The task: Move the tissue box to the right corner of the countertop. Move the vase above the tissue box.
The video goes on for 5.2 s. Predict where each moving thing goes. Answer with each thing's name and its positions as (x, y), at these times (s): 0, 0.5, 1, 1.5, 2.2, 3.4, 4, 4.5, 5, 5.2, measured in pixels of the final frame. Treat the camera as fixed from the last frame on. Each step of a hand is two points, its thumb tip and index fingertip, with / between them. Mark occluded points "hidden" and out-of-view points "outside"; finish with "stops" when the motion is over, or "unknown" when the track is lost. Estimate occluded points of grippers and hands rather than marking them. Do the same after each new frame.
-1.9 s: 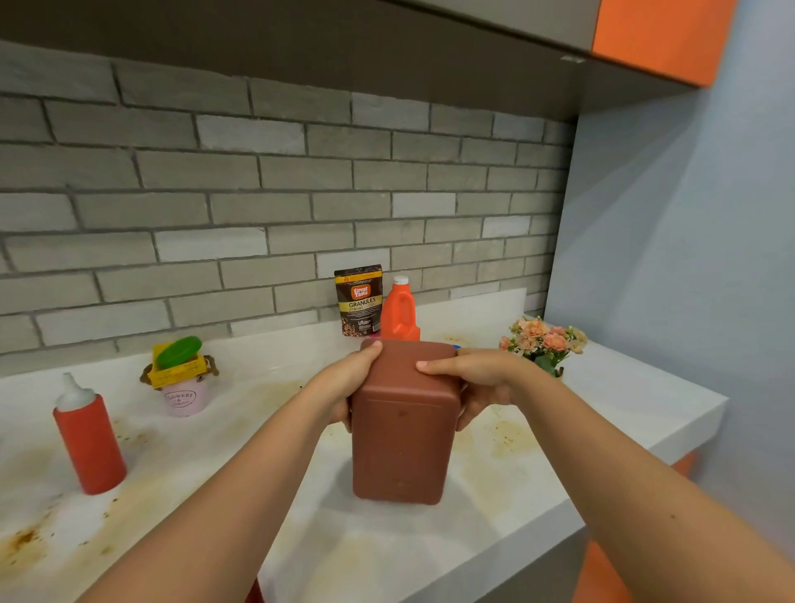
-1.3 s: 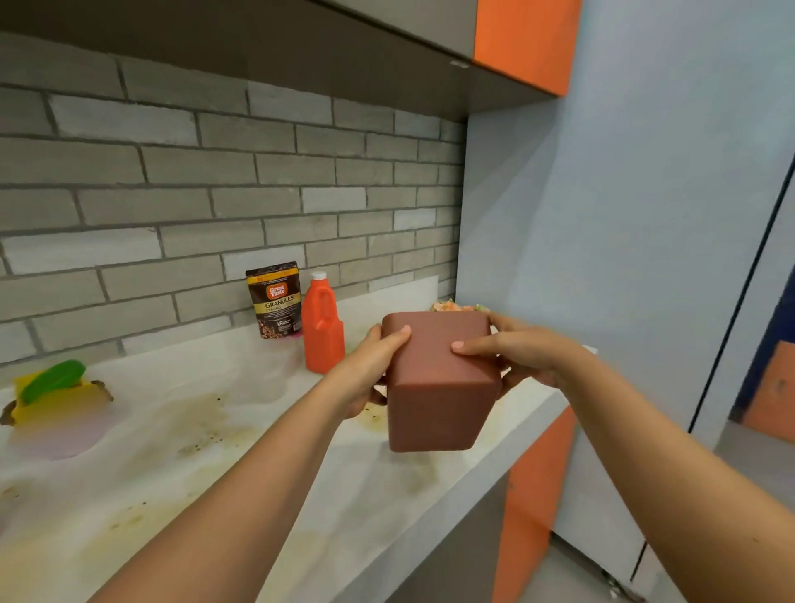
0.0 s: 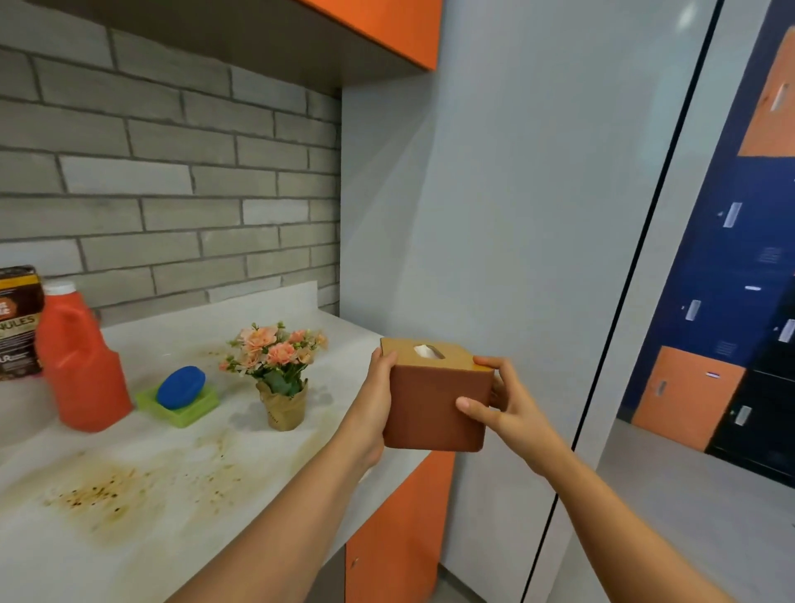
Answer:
brown tissue box with wooden lid: (435, 395) (408, 352) (376, 331) (345, 331) (320, 325) (311, 311) (316, 304) stops
left hand: (391, 348)/(410, 356) (378, 315)/(375, 303) (370, 299)/(358, 295) (339, 303)/(330, 302) (361, 316)/(324, 306) (327, 312)/(306, 297) (341, 272)/(333, 277) (328, 265)/(328, 272) (277, 354)/(263, 357) (272, 396)/(251, 401)
right hand: (456, 399)/(468, 362) (433, 323)/(432, 325) (395, 298)/(397, 298) (368, 305)/(372, 300) (353, 306)/(343, 296) (342, 309)/(332, 287) (339, 279)/(330, 281) (330, 285)/(322, 281) (326, 377)/(312, 357) (310, 393)/(298, 372)

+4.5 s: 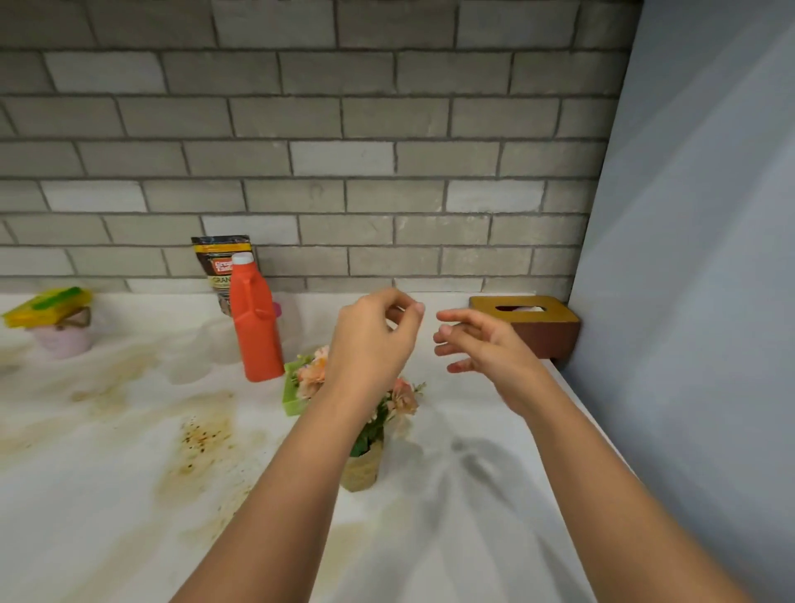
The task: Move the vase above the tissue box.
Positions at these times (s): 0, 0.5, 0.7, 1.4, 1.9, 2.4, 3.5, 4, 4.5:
small vase of pink flowers: (370, 429) (370, 429) (370, 429) (363, 408) (436, 343) (524, 280) (554, 268) stops
left hand: (419, 296)/(421, 307) (279, 410)/(268, 406) (302, 451)/(289, 440) (350, 447)/(347, 423) (430, 373)/(421, 357) (512, 304)/(506, 305) (535, 272)/(535, 286) (524, 276)/(525, 287) (425, 304)/(424, 298)
right hand: (438, 326)/(432, 315) (375, 465)/(409, 414) (354, 473)/(390, 424) (362, 448)/(369, 416) (439, 371)/(447, 342) (520, 317)/(535, 289) (546, 300)/(562, 281) (546, 298)/(559, 291) (442, 311)/(439, 315)

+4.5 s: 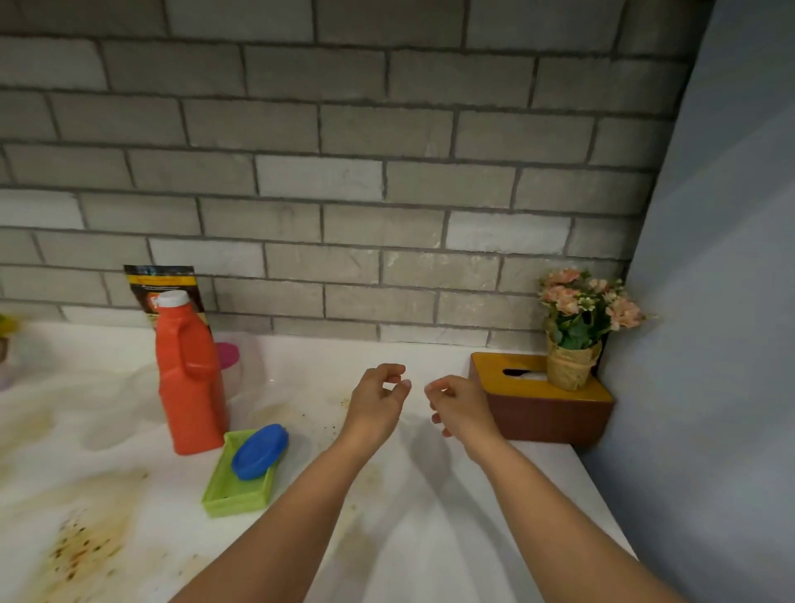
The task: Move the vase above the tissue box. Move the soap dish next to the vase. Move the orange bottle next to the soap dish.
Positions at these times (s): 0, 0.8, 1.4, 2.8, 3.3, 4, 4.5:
green soap dish with blue soap: (248, 466) (254, 466) (293, 433) (503, 362) stops
left hand: (404, 376)/(405, 365) (205, 485)/(215, 482) (244, 460)/(252, 438) (484, 347)/(492, 354) (452, 354)/(453, 352) (269, 330)/(272, 319) (176, 343)/(157, 335)
right hand: (427, 384)/(423, 389) (251, 491)/(253, 507) (292, 464)/(296, 485) (519, 378)/(517, 385) (501, 374)/(509, 362) (312, 385)/(321, 376) (228, 408)/(248, 395)

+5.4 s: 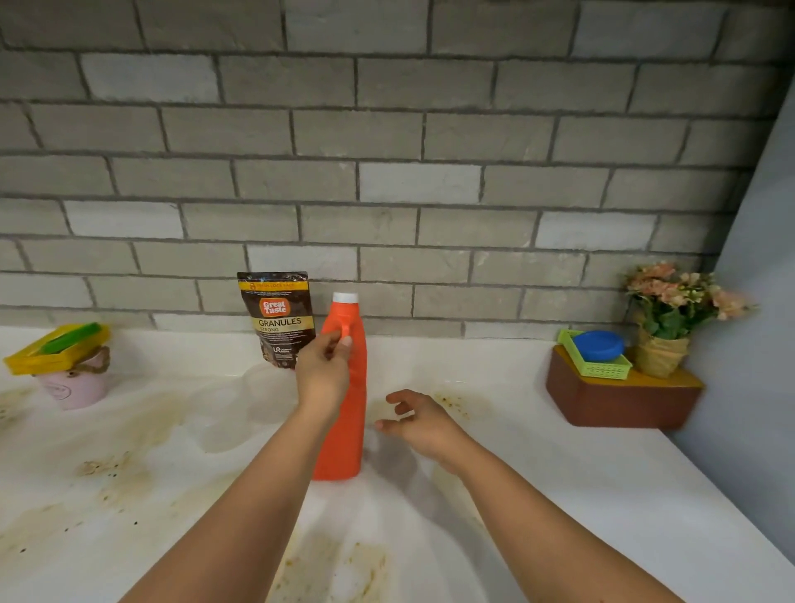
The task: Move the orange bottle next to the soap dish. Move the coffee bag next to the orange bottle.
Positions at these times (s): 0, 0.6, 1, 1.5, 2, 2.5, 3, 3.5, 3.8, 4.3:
orange bottle with white cap: (344, 392) (533, 387) (644, 394) (674, 400) (673, 399) (683, 393) (673, 411) stops
dark coffee granules bag: (277, 318) (277, 318) (277, 318) (277, 318) (277, 318) (277, 318) (277, 318) (277, 318) (290, 322) (294, 324)
left hand: (344, 336)/(341, 330) (548, 335)/(567, 332) (658, 340)/(671, 342) (674, 343)/(676, 356) (661, 367)/(662, 390) (637, 368)/(645, 388) (520, 360)/(534, 373) (325, 349)/(333, 349) (251, 319)/(255, 321) (251, 308)/(251, 298)
right hand: (371, 419)/(383, 394) (520, 429)/(555, 367) (629, 426)/(688, 377) (667, 423)/(743, 398) (717, 402)/(743, 389) (750, 388)/(733, 385) (585, 367)/(577, 357) (392, 341)/(391, 334) (328, 319)/(333, 307) (303, 304)/(299, 299)

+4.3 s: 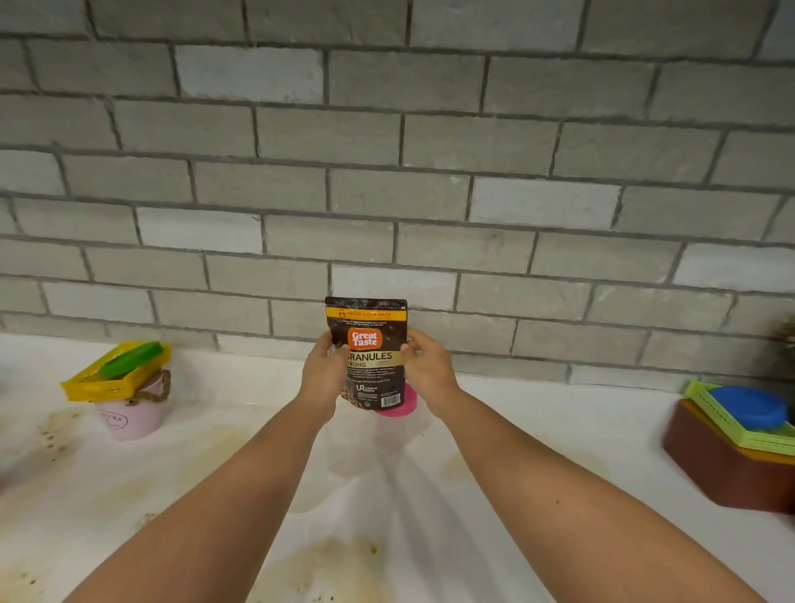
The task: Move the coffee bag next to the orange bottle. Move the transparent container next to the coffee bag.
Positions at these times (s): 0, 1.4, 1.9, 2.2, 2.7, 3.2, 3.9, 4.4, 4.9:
dark coffee granules bag: (369, 354) (707, 427) outside outside outside outside stops
transparent container with pink lid: (366, 435) (366, 435) (366, 435) (366, 435) (366, 435) (366, 435) (366, 435) (366, 435) (350, 451)
left hand: (344, 342)/(339, 328) (707, 422)/(698, 393) outside outside outside (740, 509)/(747, 505) (329, 450)/(333, 436) (272, 437)/(263, 423) (291, 453)/(300, 467)
right hand: (405, 340)/(395, 332) outside/(781, 403) outside outside outside outside (434, 488)/(434, 502) (326, 472)/(325, 492) (338, 455)/(342, 469)

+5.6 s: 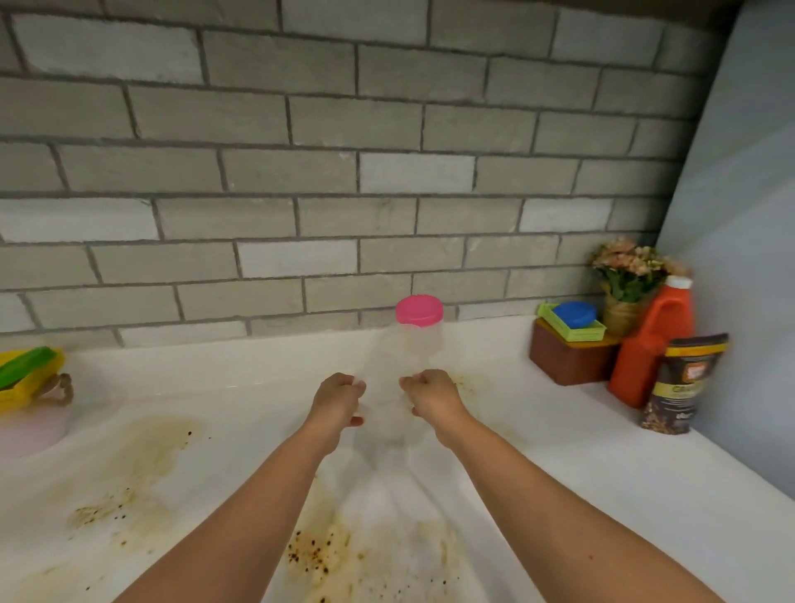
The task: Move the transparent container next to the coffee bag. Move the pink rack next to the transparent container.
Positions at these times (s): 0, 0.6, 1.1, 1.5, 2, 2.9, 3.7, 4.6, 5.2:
transparent container with pink lid: (397, 367) (591, 400) (676, 432) (694, 432) (714, 436) (644, 436) hidden hidden hidden
left hand: (357, 384)/(361, 387) (562, 411)/(556, 414) (662, 442)/(645, 451) (689, 445)/(673, 451) (637, 416)/(619, 427) (176, 516)/(209, 544) outside outside outside
right hand: (401, 379)/(408, 391) (601, 395)/(604, 404) (686, 429)/(670, 430) (689, 437)/(669, 439) (664, 393)/(650, 386) (256, 514)/(250, 533) outside outside outside

